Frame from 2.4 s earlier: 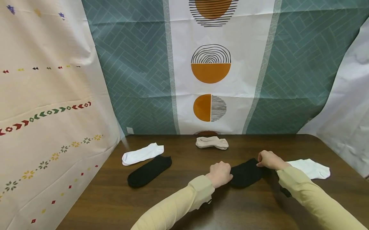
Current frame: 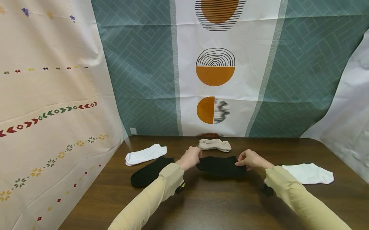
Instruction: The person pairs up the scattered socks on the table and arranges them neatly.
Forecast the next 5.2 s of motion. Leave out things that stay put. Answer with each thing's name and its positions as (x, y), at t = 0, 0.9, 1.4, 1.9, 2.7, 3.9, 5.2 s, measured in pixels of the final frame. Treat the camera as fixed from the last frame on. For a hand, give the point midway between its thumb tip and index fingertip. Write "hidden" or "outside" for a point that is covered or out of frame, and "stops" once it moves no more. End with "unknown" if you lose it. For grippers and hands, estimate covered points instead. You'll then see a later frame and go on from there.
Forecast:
left hand: (197, 160) (196, 164) (195, 165) (196, 166) (187, 162) (162, 162) (147, 166)
right hand: (236, 165) (233, 167) (234, 169) (235, 171) (233, 166) (221, 161) (188, 163)

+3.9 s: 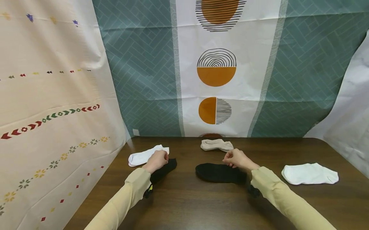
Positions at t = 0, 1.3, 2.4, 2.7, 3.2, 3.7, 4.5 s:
left hand: (165, 162) (150, 167) (146, 169) (147, 168) (151, 169) (142, 169) (139, 173)
right hand: (223, 162) (190, 163) (169, 171) (169, 172) (173, 172) (173, 165) (179, 170)

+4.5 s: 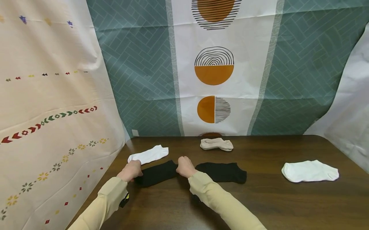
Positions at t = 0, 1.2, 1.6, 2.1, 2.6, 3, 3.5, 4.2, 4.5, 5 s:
black ankle sock: (157, 174) (158, 173) (160, 171) (163, 167) (167, 163) (172, 162) (178, 159) (185, 157) (190, 155) (195, 155)
left hand: (138, 174) (136, 166) (139, 161) (141, 159) (144, 157) (149, 155) (155, 153) (163, 150) (167, 150) (172, 150)
right hand: (178, 170) (173, 165) (173, 162) (178, 159) (183, 156) (187, 155) (193, 153) (202, 151) (207, 150) (212, 150)

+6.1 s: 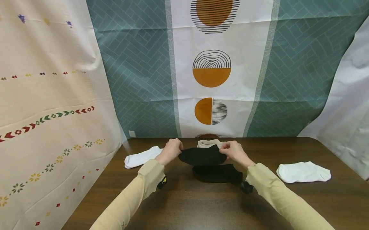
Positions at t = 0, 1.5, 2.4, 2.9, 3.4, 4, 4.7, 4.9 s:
black ankle sock: (202, 157) (214, 160) (217, 164) (217, 167) (217, 168) (217, 170) stops
left hand: (179, 151) (190, 154) (193, 158) (193, 162) (194, 162) stops
right hand: (219, 151) (231, 156) (234, 160) (235, 163) (235, 164) (234, 166) stops

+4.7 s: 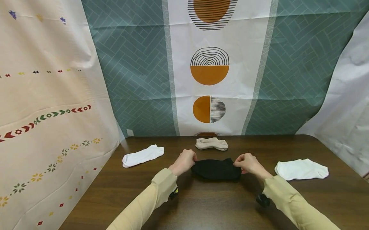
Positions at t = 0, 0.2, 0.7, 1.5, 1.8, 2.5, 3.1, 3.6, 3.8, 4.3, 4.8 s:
left hand: (193, 162) (193, 163) (193, 164) (194, 161) (195, 160) (199, 165) (202, 172) (202, 175) (202, 175) (202, 174) (202, 170)
right hand: (234, 166) (234, 166) (233, 167) (233, 162) (233, 160) (227, 166) (226, 171) (226, 173) (226, 173) (226, 172) (225, 169)

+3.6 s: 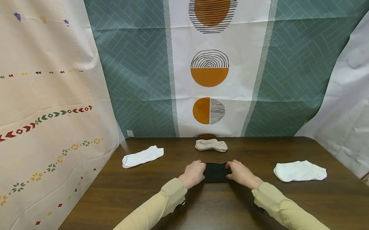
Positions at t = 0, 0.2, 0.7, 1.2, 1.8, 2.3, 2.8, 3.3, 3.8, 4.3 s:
black ankle sock: (216, 172) (216, 172) (215, 171) (214, 168) (213, 164) (213, 161) (213, 159) (213, 158) (213, 158) (218, 159)
left hand: (201, 176) (201, 175) (202, 174) (202, 170) (201, 166) (200, 164) (201, 162) (200, 161) (200, 159) (208, 156)
right hand: (225, 174) (225, 174) (225, 173) (224, 169) (223, 165) (222, 163) (222, 161) (222, 160) (222, 159) (238, 154)

